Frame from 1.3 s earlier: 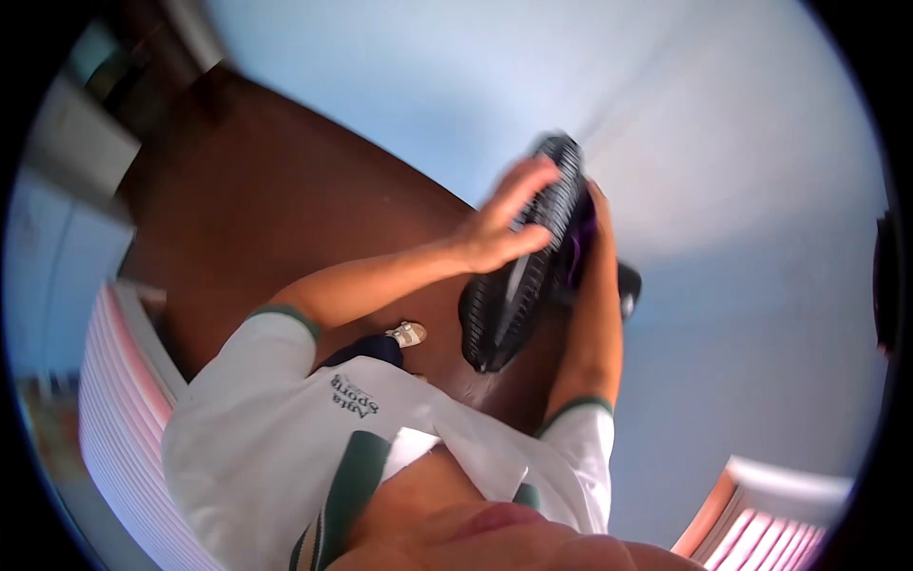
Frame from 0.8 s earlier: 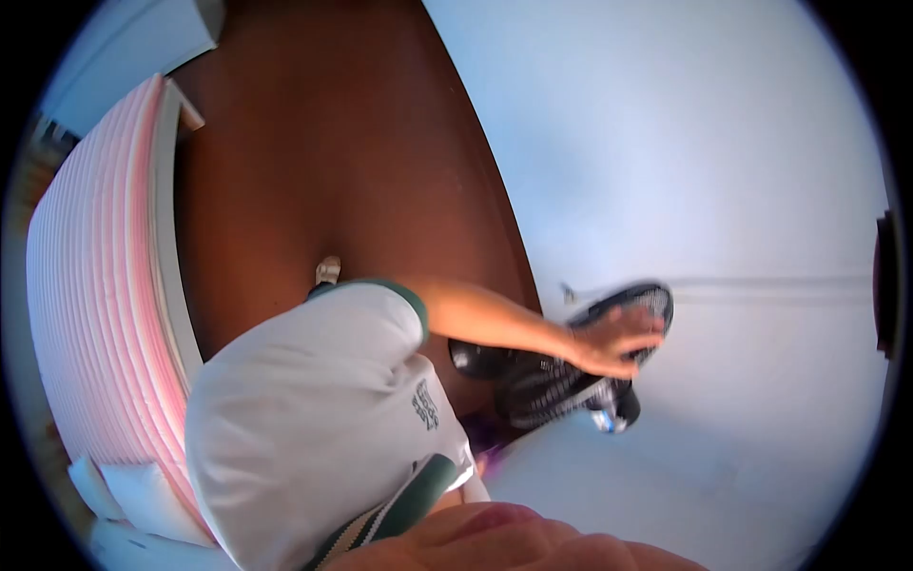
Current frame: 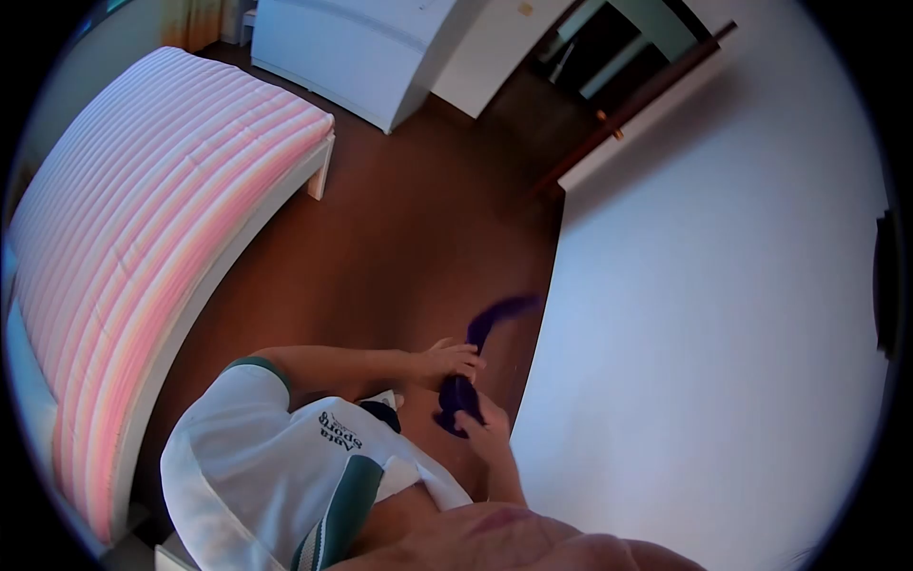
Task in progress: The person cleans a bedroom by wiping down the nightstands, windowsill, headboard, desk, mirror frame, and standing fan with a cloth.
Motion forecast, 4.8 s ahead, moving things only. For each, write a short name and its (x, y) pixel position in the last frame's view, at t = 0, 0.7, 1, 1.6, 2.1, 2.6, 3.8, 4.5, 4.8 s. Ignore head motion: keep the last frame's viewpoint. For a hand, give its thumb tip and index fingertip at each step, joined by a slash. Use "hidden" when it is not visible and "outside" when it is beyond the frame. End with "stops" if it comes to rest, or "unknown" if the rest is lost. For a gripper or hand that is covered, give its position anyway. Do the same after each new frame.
purple cloth: (465, 374) (484, 135) (515, 98) (556, 72) (542, 76) (558, 72) (587, 59) (587, 65) (592, 66)
left hand: (448, 392)/(477, 378) (495, 120)/(503, 127) (513, 84)/(516, 88) (533, 50)/(530, 50) (531, 66)/(534, 66) (556, 73)/(557, 70) (587, 52)/(589, 54) (584, 59)/(586, 62) (591, 60)/(592, 63)
right hand: (467, 410)/(466, 398) (507, 136)/(496, 137) (541, 104)/(536, 102) (584, 81)/(583, 80) (556, 79)/(551, 79) (575, 79)/(566, 73) (591, 65)/(589, 66) (591, 67)/(590, 65) (595, 72)/(594, 71)

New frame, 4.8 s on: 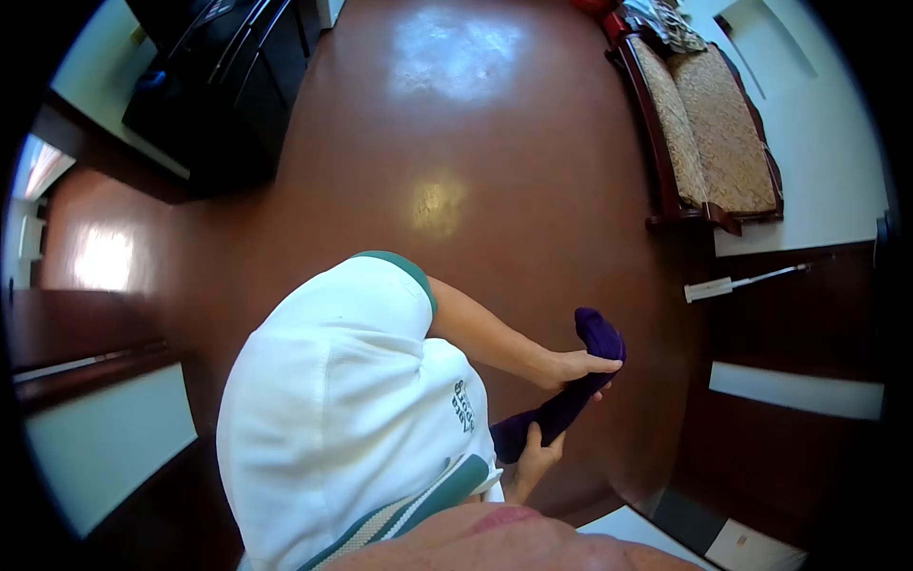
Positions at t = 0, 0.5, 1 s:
purple cloth: (573, 388) (685, 356) (740, 368)
left hand: (621, 361)/(611, 378) (708, 319)/(704, 336) (754, 353)/(748, 362)
right hand: (535, 426)/(553, 413) (686, 395)/(693, 382) (685, 474)/(678, 479)

